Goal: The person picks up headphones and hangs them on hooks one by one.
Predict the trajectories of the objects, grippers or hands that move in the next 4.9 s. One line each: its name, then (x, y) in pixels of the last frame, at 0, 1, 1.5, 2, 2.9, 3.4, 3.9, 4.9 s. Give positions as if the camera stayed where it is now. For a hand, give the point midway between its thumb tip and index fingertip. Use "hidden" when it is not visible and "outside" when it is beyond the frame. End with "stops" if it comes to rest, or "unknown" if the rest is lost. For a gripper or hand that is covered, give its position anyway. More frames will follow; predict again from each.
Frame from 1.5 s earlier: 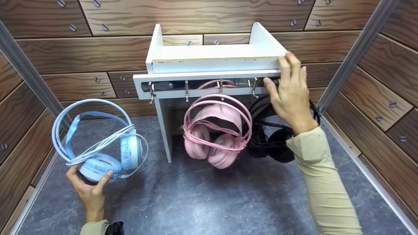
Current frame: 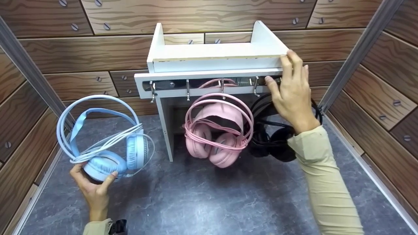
left hand: (111, 167) (114, 169) (114, 171) (113, 172) (115, 173) (117, 174) stops

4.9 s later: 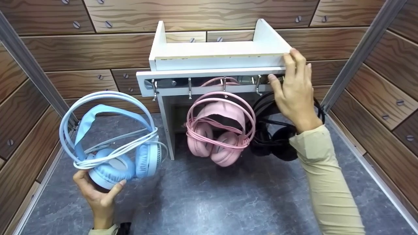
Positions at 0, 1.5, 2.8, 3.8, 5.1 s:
light blue headphones: (110, 141) (117, 142) (121, 141) (123, 140) (129, 140)
left hand: (120, 174) (124, 176) (126, 175) (128, 174) (131, 173)

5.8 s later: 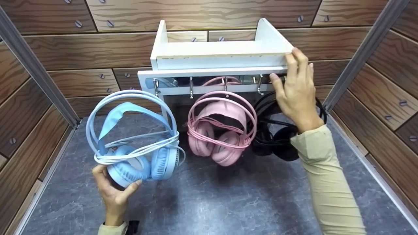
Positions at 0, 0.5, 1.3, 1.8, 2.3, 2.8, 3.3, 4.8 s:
light blue headphones: (133, 138) (136, 138) (139, 138) (142, 138) (143, 138) (145, 138) (148, 138) (153, 139)
left hand: (135, 172) (137, 171) (139, 171) (140, 171) (141, 171) (144, 171) (147, 170) (149, 170)

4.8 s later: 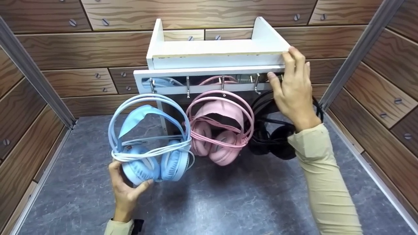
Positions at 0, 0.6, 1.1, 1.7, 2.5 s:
left hand: (147, 171) (149, 169) (147, 168) (146, 164) (145, 159)

